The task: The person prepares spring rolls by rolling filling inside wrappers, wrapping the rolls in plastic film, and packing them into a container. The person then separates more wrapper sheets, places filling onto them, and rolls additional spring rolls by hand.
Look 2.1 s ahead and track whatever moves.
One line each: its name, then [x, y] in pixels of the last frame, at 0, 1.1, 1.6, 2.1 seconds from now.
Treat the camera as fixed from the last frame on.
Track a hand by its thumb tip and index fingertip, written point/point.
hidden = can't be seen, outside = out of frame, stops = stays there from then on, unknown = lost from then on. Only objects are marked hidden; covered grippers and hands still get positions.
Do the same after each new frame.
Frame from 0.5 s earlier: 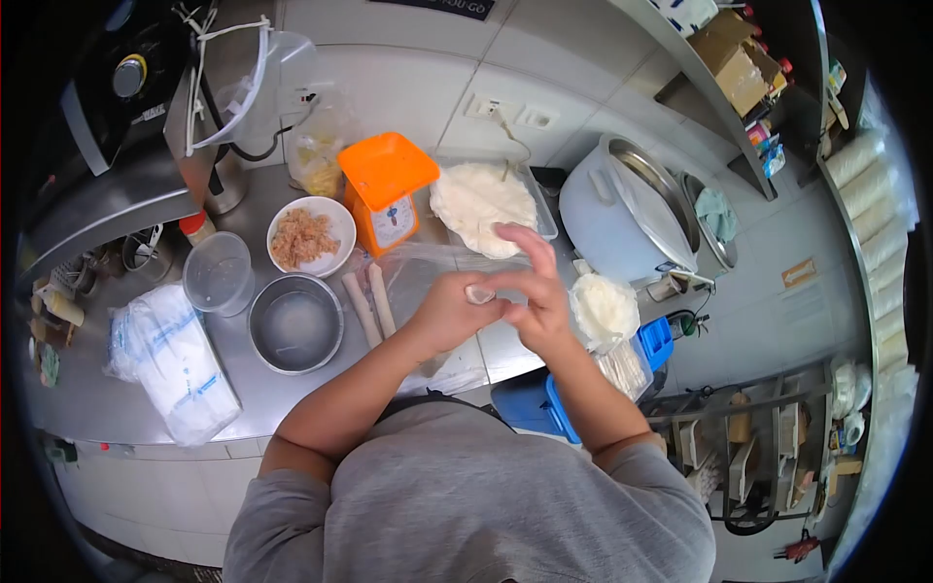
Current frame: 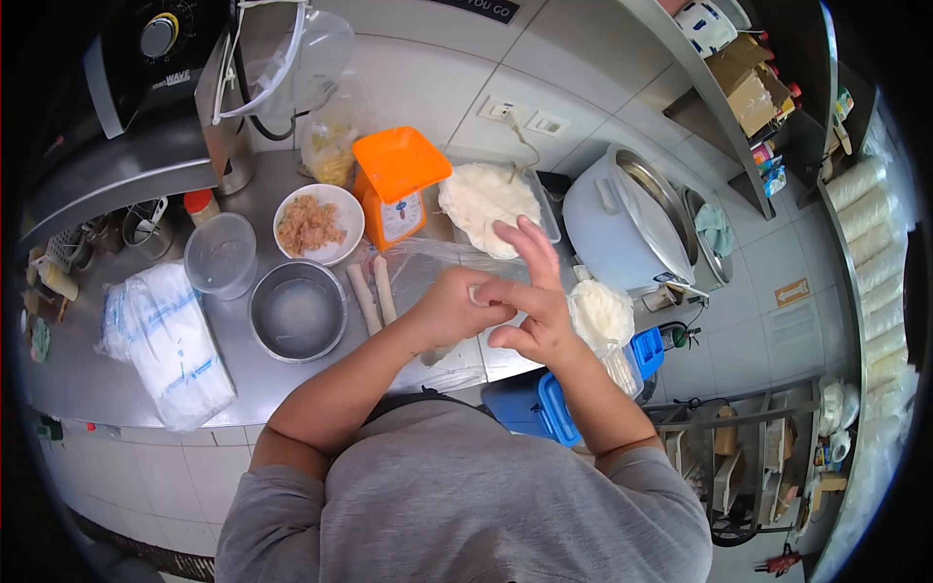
spring roll: [458, 321] [515, 274] [542, 271] [528, 267]
left hand: [513, 310]/[499, 313] [530, 227]/[520, 235] [547, 276]/[537, 264] [537, 267]/[523, 261]
right hand: [483, 347]/[481, 294] [519, 287]/[508, 272] [548, 298]/[553, 257] [525, 296]/[537, 257]

